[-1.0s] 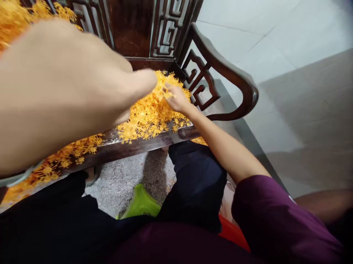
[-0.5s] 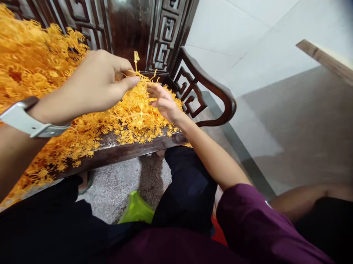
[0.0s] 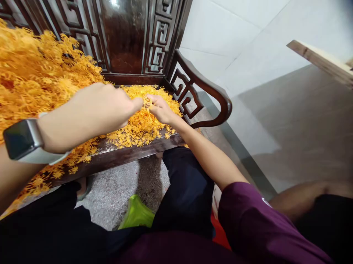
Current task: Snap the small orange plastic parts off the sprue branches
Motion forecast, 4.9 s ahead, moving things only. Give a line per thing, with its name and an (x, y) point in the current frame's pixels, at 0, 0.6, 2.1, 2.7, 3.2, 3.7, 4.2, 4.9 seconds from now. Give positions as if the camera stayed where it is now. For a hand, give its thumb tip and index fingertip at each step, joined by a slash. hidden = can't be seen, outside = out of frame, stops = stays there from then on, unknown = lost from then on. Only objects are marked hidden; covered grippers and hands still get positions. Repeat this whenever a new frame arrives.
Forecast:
orange plastic sprue branch: (145, 104) (141, 99) hidden (130, 40) (137, 91) (154, 146) (133, 67) (135, 55)
left hand: (122, 107)/(126, 108) (122, 108)/(131, 115) unknown
right hand: (137, 101)/(146, 107) (140, 94)/(141, 90) (150, 91)/(155, 86) (163, 66)/(143, 80) (159, 86)/(159, 87) (178, 86)/(179, 92) (165, 84)/(166, 98) (151, 90)/(147, 91)

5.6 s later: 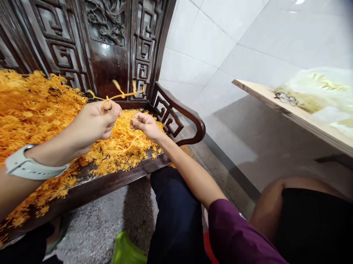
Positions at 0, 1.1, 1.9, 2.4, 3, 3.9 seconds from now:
orange plastic sprue branch: (113, 99) (93, 90) (118, 94) (88, 80) (86, 81) (91, 63)
left hand: (125, 111)/(116, 117) (113, 108)/(113, 99) (127, 114)/(123, 104) (110, 101)/(103, 92) (112, 100)/(98, 93) (112, 99)/(99, 86)
right hand: (131, 121)/(133, 123) (114, 139)/(111, 137) (144, 112)/(142, 115) (134, 109)/(133, 114) (105, 135)/(115, 135) (142, 117)/(145, 116)

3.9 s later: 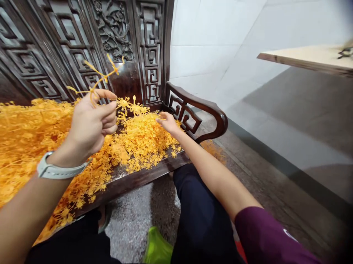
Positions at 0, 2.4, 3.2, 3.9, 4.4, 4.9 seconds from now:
orange plastic sprue branch: (105, 84) (94, 81) (130, 107) (146, 108) (143, 107) hidden
left hand: (123, 107)/(113, 99) (105, 94)/(89, 87) unknown
right hand: (157, 117)/(160, 116) (160, 116)/(159, 115) (137, 118)/(141, 124) (166, 114)/(165, 114) (143, 121)/(150, 128) (182, 109)/(180, 109)

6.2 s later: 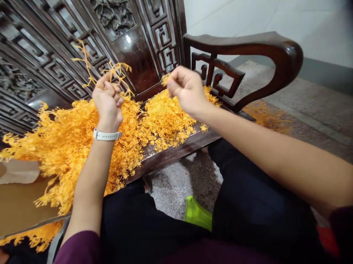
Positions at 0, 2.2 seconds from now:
orange plastic sprue branch: (104, 72) (108, 79)
right hand: (162, 78)/(173, 86) (167, 96)/(167, 94)

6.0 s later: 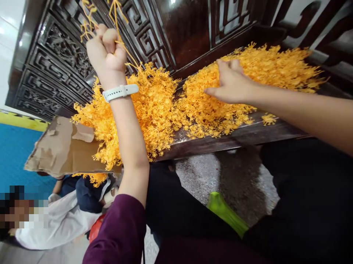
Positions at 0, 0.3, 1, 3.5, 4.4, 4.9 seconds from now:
orange plastic sprue branch: (109, 23) (148, 28) (92, 27) hidden hidden hidden
left hand: (98, 33)/(90, 34) (126, 19)/(120, 12) (90, 38)/(86, 37) unknown
right hand: (200, 92)/(212, 66) (174, 99)/(172, 86) (196, 202)/(203, 197) unknown

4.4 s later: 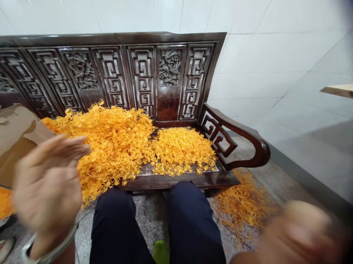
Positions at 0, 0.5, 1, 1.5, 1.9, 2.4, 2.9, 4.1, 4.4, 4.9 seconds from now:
orange plastic sprue branch: hidden hidden hidden hidden hidden hidden (125, 135) (148, 116) (161, 144) (174, 165)
left hand: (95, 152)/(93, 134) (106, 142)/(107, 138) (106, 116)/(106, 118) (96, 115)/(97, 117) (90, 115)/(87, 114) (124, 132)/(116, 125) (127, 137)/(116, 131) (129, 137)/(117, 129) (118, 140)/(109, 134) (178, 158)/(171, 158)

